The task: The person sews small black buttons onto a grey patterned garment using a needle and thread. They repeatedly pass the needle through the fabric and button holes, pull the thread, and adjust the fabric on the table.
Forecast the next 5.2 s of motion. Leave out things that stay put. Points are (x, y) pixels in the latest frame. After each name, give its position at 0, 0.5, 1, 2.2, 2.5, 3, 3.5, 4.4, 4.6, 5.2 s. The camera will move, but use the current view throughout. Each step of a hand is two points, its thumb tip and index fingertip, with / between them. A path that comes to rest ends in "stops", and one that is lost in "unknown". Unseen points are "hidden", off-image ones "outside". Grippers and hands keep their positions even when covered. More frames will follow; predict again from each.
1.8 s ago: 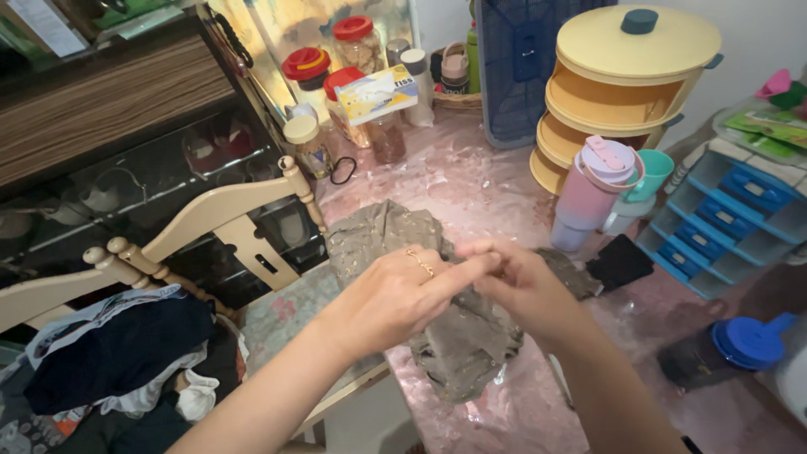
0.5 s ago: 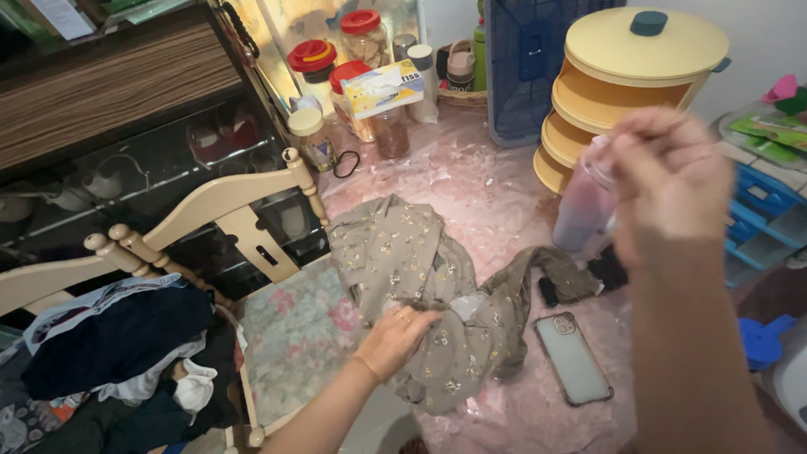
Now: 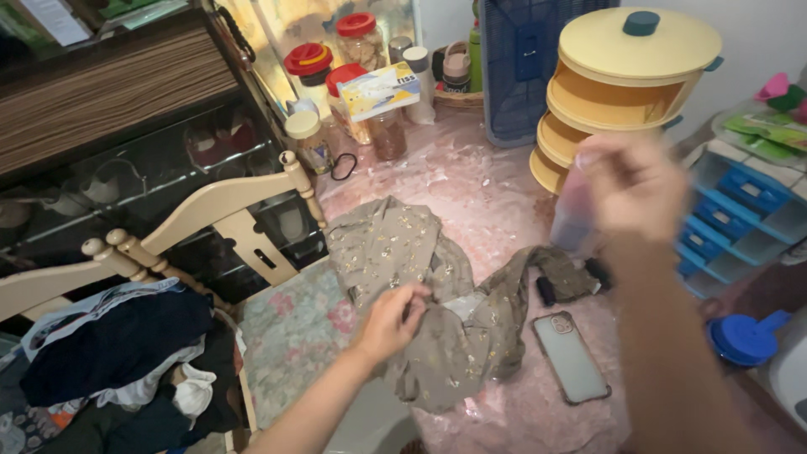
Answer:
grey patterned garment: (441, 303) (445, 315) (447, 315) (446, 325) (446, 313) (445, 310) stops
small black button: hidden (455, 298) (455, 291) (463, 302) (464, 291) (467, 283) (464, 274) hidden hidden (468, 251)
sewing needle with thread: (580, 159) (460, 270) (465, 280) (471, 293) (470, 283) (473, 276) (461, 274) (641, 137) (628, 145) (476, 256)
left hand: (422, 311)/(425, 295) (445, 291)/(452, 261) (447, 297)/(450, 284) (452, 308)/(451, 294) (453, 294)/(456, 261) (456, 284)/(458, 253) (451, 277)/(447, 251) (417, 303)/(407, 295) (415, 296)/(407, 290) (458, 253)/(453, 225)
right hand: (586, 161)/(583, 155) (468, 275)/(463, 271) (472, 278)/(467, 273) (482, 292)/(475, 291) (481, 286)/(474, 284) (483, 276)/(477, 273) (469, 282)/(461, 272) (669, 135)/(673, 125) (653, 152)/(653, 141) (489, 272)/(484, 261)

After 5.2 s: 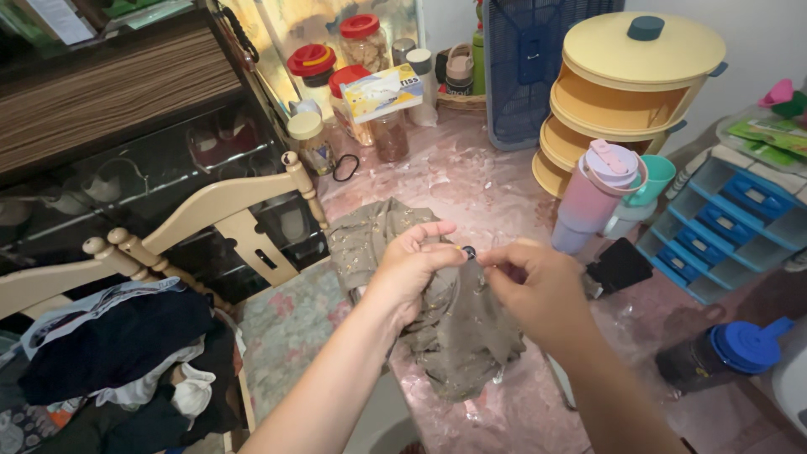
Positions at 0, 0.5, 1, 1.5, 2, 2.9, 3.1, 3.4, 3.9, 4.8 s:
grey patterned garment: (444, 306) (446, 307) (451, 335) (455, 315) (456, 316) (444, 306) (458, 317) (451, 324) (453, 324) (445, 320)
small black button: (469, 252) (471, 258) hidden hidden hidden hidden hidden hidden hidden (470, 298)
sewing needle with thread: (478, 257) (477, 263) (476, 261) (474, 258) (482, 240) (557, 168) (493, 240) (466, 287) (463, 291) (473, 288)
left hand: (460, 254)/(454, 226) (466, 263)/(459, 226) (459, 278)/(485, 233) (454, 280)/(468, 255) (450, 290)/(458, 282) (431, 311)/(431, 307) (445, 310)/(447, 305) (440, 314)/(448, 301) (438, 318)/(448, 300) (456, 297)/(462, 273)
right hand: (491, 273)/(485, 263) (492, 279)/(482, 266) (471, 282)/(475, 263) (483, 265)/(474, 259) (491, 234)/(486, 235) (569, 178)/(563, 173) (498, 245)/(492, 240) (474, 285)/(465, 284) (489, 289)/(468, 286) (480, 288)/(478, 292)

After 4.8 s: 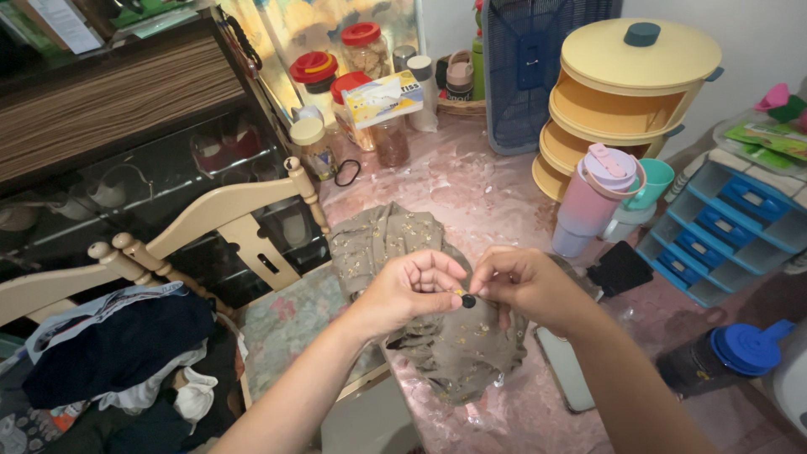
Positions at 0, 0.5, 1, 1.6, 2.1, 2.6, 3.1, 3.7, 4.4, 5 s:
grey patterned garment: (444, 324) (443, 319) (439, 312) (439, 308) (444, 316) (444, 319) (449, 322) (458, 336) (455, 323) (441, 308)
small black button: (468, 301) (468, 292) (442, 281) (458, 282) (475, 283) (472, 289) (473, 285) hidden hidden hidden
sewing needle with thread: (472, 291) (467, 282) (470, 271) (716, 228) (489, 291) (480, 293) (480, 290) (484, 290) (545, 216) (666, 178)
left hand: (454, 301)/(460, 277) (454, 292)/(452, 265) (435, 286)/(428, 265) (419, 306)/(413, 294) (462, 284)/(460, 241) (461, 291)/(460, 241) (463, 288)/(461, 237) (463, 311)/(475, 295) (448, 309)/(453, 285) (426, 313)/(424, 284)
right hand: (478, 292)/(476, 296) (474, 287)/(463, 269) (485, 267)/(485, 267) (801, 220)/(761, 206) (492, 291)/(490, 287) (488, 301)/(484, 299) (489, 299)/(485, 298) (485, 294)/(483, 275) (554, 212)/(556, 206) (682, 175)/(689, 169)

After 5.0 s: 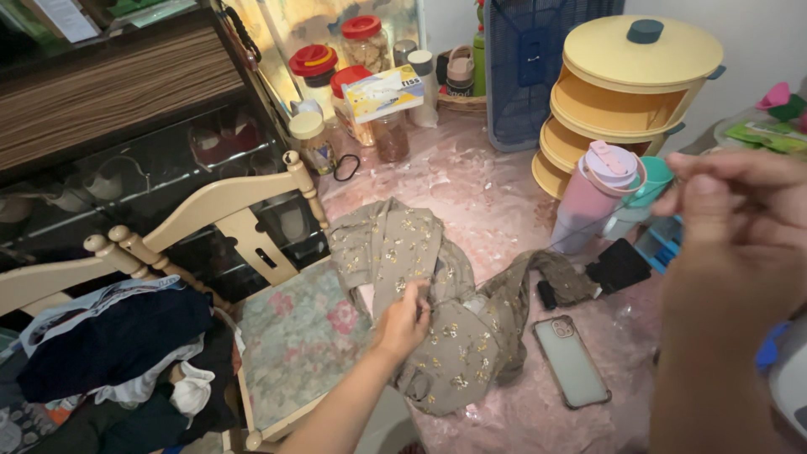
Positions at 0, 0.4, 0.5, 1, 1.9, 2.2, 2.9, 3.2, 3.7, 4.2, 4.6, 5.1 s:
grey patterned garment: (441, 306) (467, 337) (468, 339) (463, 328) (460, 342) (460, 340) (451, 328) (450, 326) (446, 319) (440, 306) (435, 305) (445, 315)
small black button: hidden hidden hidden hidden hidden (483, 315) (484, 302) (485, 298) (477, 292) (434, 298) (412, 305) (463, 283)
sewing needle with thread: (675, 179) (499, 273) (485, 286) (481, 293) (480, 302) (483, 305) (488, 295) (489, 292) (476, 293) (538, 244) (681, 219) (497, 280)
left hand: (426, 311)/(425, 282) (470, 312)/(481, 297) (470, 314)/(483, 298) (455, 313)/(463, 302) (453, 334)/(465, 315) (467, 317)/(468, 311) (471, 302)/(471, 267) (473, 299)/(468, 265) (462, 290)/(456, 260) (431, 300)/(421, 279) (408, 305)/(400, 290) (451, 289)/(444, 254)
right hand: (691, 176)/(699, 170) (503, 270)/(499, 267) (495, 284)/(490, 282) (498, 295)/(491, 290) (500, 305)/(486, 299) (492, 302)/(490, 300) (497, 300)/(490, 300) (496, 298)/(487, 295) (479, 302)/(473, 291) (550, 243)/(547, 234) (703, 230)/(707, 226) (512, 285)/(504, 274)

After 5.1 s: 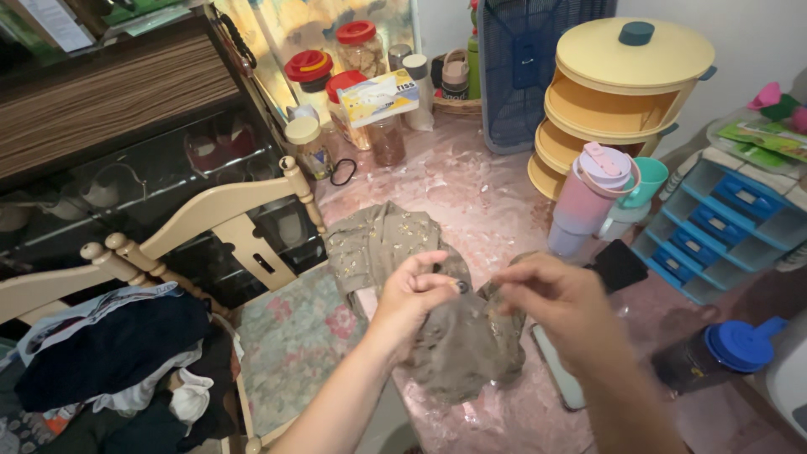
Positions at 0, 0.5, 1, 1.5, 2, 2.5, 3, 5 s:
grey patterned garment: (444, 318) (447, 329) (448, 325) (448, 324) (465, 344) (459, 325) (435, 307) (434, 306)
small black button: (462, 286) (468, 301) (469, 294) (469, 293) hidden hidden hidden (414, 288)
sewing needle with thread: (496, 282) (485, 294) (477, 298) (477, 299) (478, 293) (486, 267) (716, 183) (710, 225)
left hand: (450, 292)/(442, 257) (459, 303)/(455, 252) (458, 298)/(453, 253) (460, 296)/(451, 246) (467, 302)/(479, 261) (451, 302)/(466, 277) (413, 299)/(413, 294) (410, 291)/(409, 284)
right hand: (511, 288)/(503, 276) (492, 298)/(485, 293) (487, 311)/(481, 300) (487, 312)/(484, 300) (480, 297)/(484, 274) (498, 266)/(493, 268) (726, 180)/(729, 170) (759, 205)/(757, 210)

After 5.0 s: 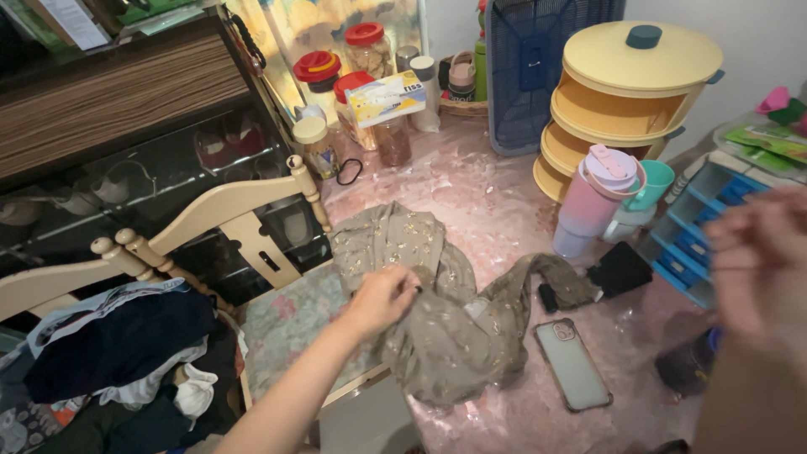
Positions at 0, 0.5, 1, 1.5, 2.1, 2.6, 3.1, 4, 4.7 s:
grey patterned garment: (438, 308) (433, 308) (434, 307) (471, 330) (450, 302) (441, 305) (435, 305) (450, 326) (450, 334)
small black button: (417, 289) (399, 290) (430, 287) (483, 281) hidden hidden hidden hidden hidden
sewing needle with thread: (716, 230) (643, 243) (572, 256) (502, 269) (481, 346) (577, 271) (714, 166) (473, 265) (473, 293)
left hand: (413, 292)/(413, 285) (397, 292)/(398, 287) (393, 289)/(395, 295) (480, 292)/(485, 270) (446, 275)/(454, 266) (423, 286)/(429, 275) (412, 297)/(412, 293) (447, 311)/(447, 283) (456, 300)/(460, 281)

